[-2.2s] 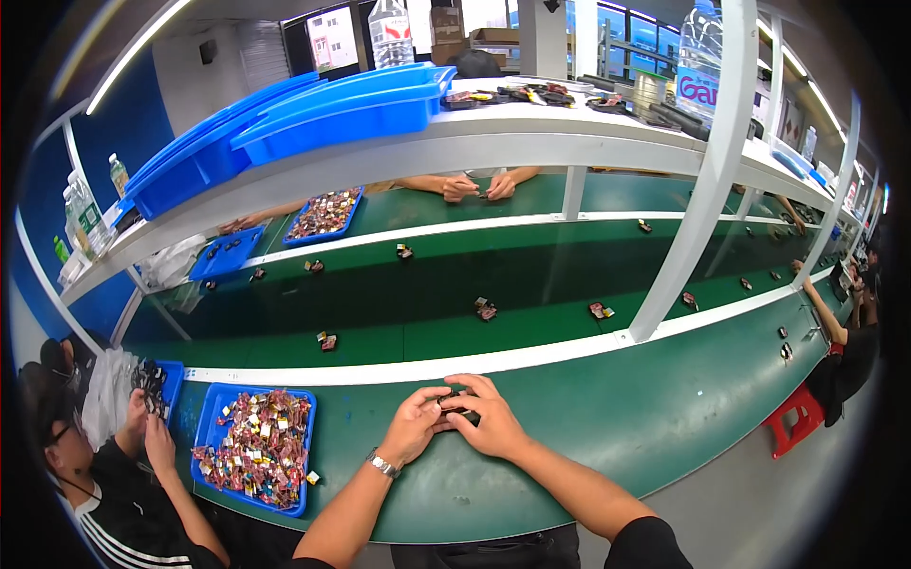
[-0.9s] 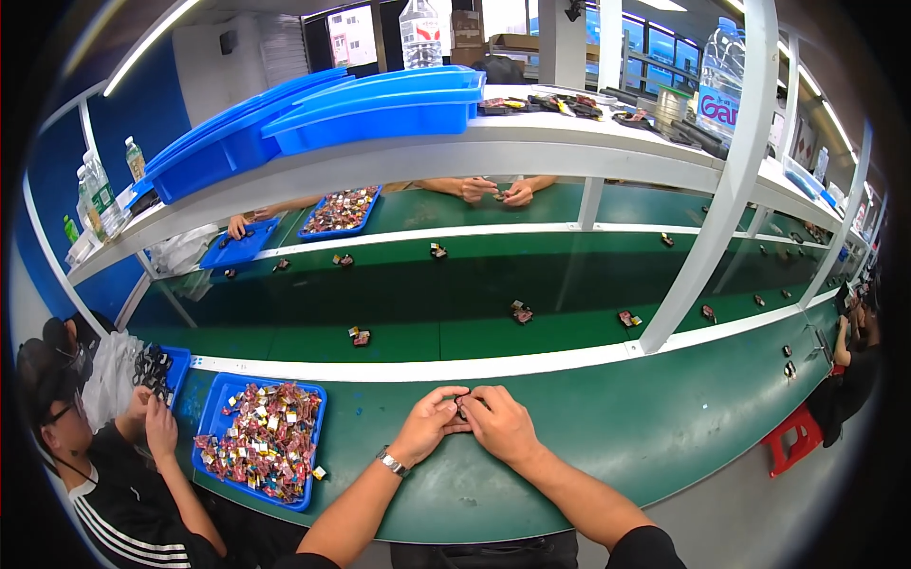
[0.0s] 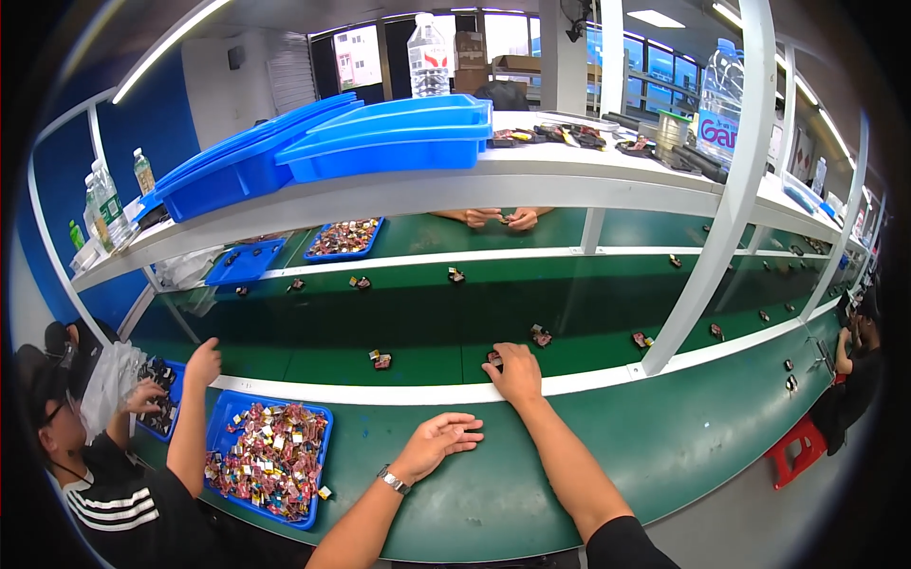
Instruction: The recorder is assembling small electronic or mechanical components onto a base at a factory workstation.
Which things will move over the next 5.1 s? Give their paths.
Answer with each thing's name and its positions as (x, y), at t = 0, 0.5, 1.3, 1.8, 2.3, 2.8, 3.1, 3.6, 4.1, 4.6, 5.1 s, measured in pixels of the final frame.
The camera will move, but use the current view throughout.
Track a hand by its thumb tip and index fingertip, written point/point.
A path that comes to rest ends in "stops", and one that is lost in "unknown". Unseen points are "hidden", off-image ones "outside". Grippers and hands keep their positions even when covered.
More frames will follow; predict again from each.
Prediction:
small black housing with red circuit board: (495, 358) (578, 357) stops
small black housing with red circuit board: (541, 336) (553, 335) (461, 467) (472, 452) (477, 450) (496, 443) (498, 434) (499, 433) (489, 429) (469, 435) (473, 431)
right hand: (490, 363)/(500, 346) (544, 347)/(564, 327) (484, 448)/(473, 417) (482, 442)/(477, 434) (475, 444)/(472, 437) (472, 439)/(468, 430) (469, 439)/(465, 429) (469, 439)/(465, 431) (472, 434)/(469, 425) stops

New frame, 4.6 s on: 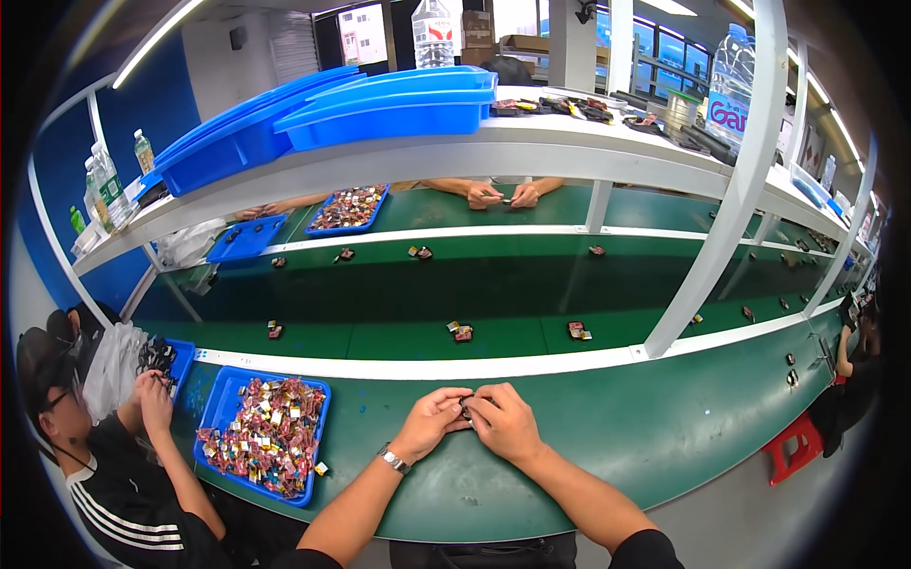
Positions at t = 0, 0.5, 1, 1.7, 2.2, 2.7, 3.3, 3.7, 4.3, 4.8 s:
small black housing with red circuit board: (465, 410) (469, 406) (466, 405) (508, 338) (525, 319) (595, 316) stops
small black housing with red circuit board: (461, 331) (461, 331) (461, 331) (461, 331) (454, 326) (438, 418) (453, 409) (466, 407) (469, 409) (474, 405)
left hand: (458, 404)/(470, 393) (459, 404)/(470, 392) (460, 405)/(470, 392) (450, 394)/(453, 378) (461, 401)/(471, 395) stops
right hand: (474, 410)/(471, 404) (474, 414)/(471, 402) (474, 411)/(471, 403) (512, 343)/(513, 326) (499, 338)/(517, 316) (483, 416)/(478, 375) (479, 419)/(476, 410) (478, 424)/(474, 416) (475, 421)/(473, 415) (471, 417)/(468, 410)

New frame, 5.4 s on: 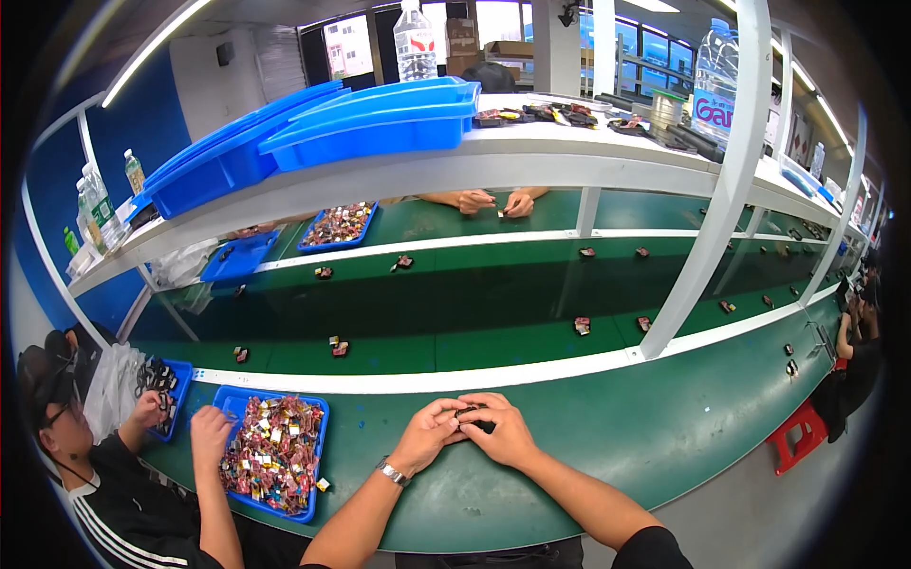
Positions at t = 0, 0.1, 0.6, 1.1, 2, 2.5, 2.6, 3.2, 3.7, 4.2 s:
small black housing with red circuit board: (468, 417) (468, 415) (468, 416) (465, 416) (462, 417) (462, 417) (463, 417) (460, 413) (449, 403) (494, 338)
left hand: (456, 418)/(463, 408) (456, 418)/(462, 408) (454, 418)/(460, 407) (452, 415)/(459, 403) (455, 414)/(463, 404) (455, 414)/(463, 404) (456, 414)/(464, 403) (452, 414)/(460, 403) (446, 406)/(448, 390) (439, 401)/(441, 392)
right hand: (465, 428)/(460, 419) (465, 428)/(459, 418) (468, 428)/(464, 417) (466, 427)/(459, 414) (471, 422)/(467, 413) (469, 419)/(468, 411) (470, 418)/(468, 411) (468, 422)/(461, 411) (458, 417)/(451, 398) (490, 345)/(499, 325)

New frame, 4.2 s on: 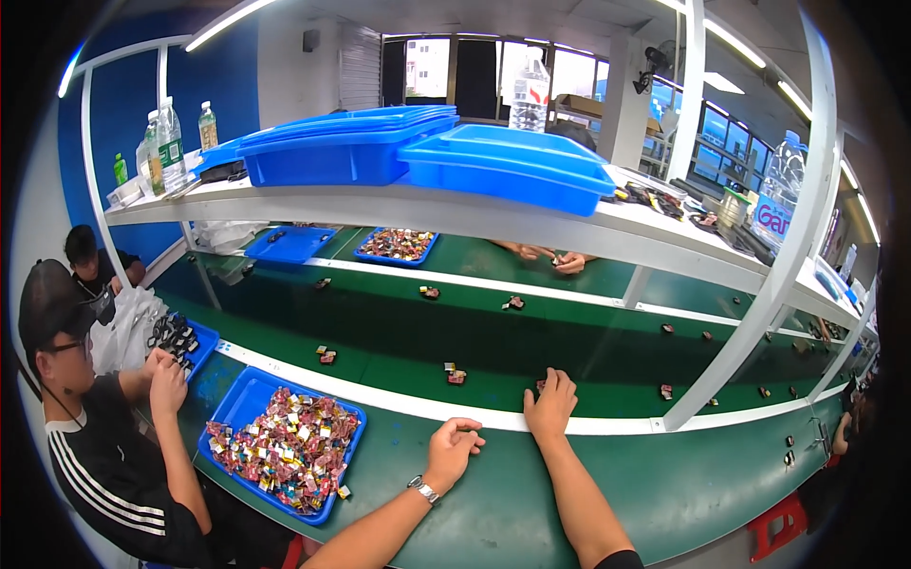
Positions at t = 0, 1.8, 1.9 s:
small black housing with red circuit board: (544, 385) (581, 389) (581, 389)
small black housing with red circuit board: (455, 376) (514, 450) (513, 451)
left hand: (477, 434)/(480, 426) (494, 450)/(501, 439) (494, 451)/(501, 439)
right hand: (532, 392)/(546, 374) (509, 461)/(506, 448) (509, 461)/(506, 449)

